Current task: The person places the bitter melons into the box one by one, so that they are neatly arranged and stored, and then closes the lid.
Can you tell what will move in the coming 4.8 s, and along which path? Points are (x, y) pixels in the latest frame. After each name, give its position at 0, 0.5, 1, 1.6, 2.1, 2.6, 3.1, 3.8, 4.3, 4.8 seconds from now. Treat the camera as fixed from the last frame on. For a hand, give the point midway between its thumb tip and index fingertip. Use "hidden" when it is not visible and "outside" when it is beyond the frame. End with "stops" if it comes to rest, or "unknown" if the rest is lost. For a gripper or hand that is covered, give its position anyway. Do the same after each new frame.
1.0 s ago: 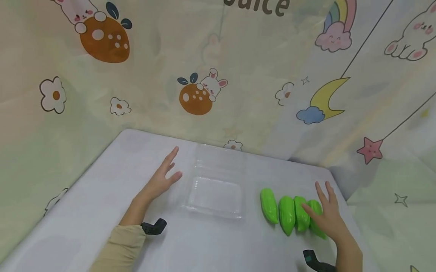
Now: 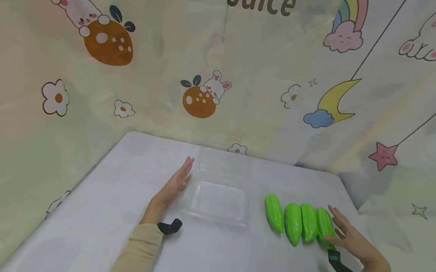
left hand: (192, 170) (195, 176) (199, 181) (198, 180) (197, 182) stops

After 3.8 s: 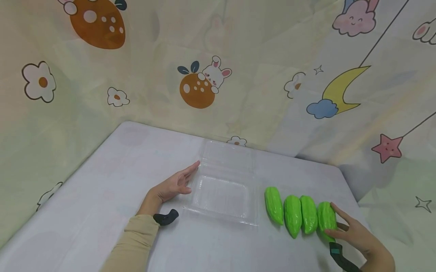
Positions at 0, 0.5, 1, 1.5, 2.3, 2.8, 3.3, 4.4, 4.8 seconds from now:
green bitter melon: (327, 221) (330, 220) (331, 218) (330, 211) (297, 194) (276, 187) (251, 179) (217, 174) (214, 176)
right hand: (332, 216) (335, 215) (335, 212) (335, 207) (302, 191) (279, 184) (253, 179) (219, 171) (216, 174)

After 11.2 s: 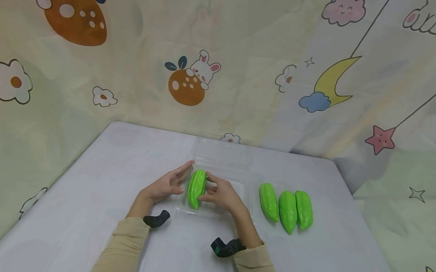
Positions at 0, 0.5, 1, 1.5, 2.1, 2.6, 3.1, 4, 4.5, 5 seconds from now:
right hand: (202, 185) (204, 185) (203, 187) (201, 188) (199, 187) (199, 187) (202, 187) (218, 184) (246, 178) (301, 195)

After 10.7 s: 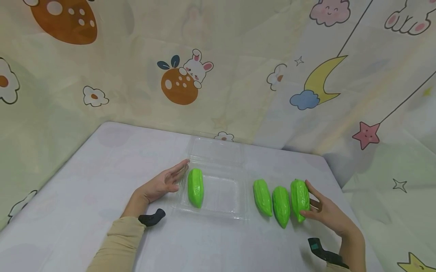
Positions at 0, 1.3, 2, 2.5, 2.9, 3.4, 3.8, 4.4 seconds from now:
green bitter melon: (300, 199) (284, 192) (254, 182) (232, 176) (223, 171) (218, 172) (218, 173) (215, 176)
right hand: (305, 196) (290, 189) (258, 179) (236, 172) (227, 167) (223, 168) (221, 169) (218, 171)

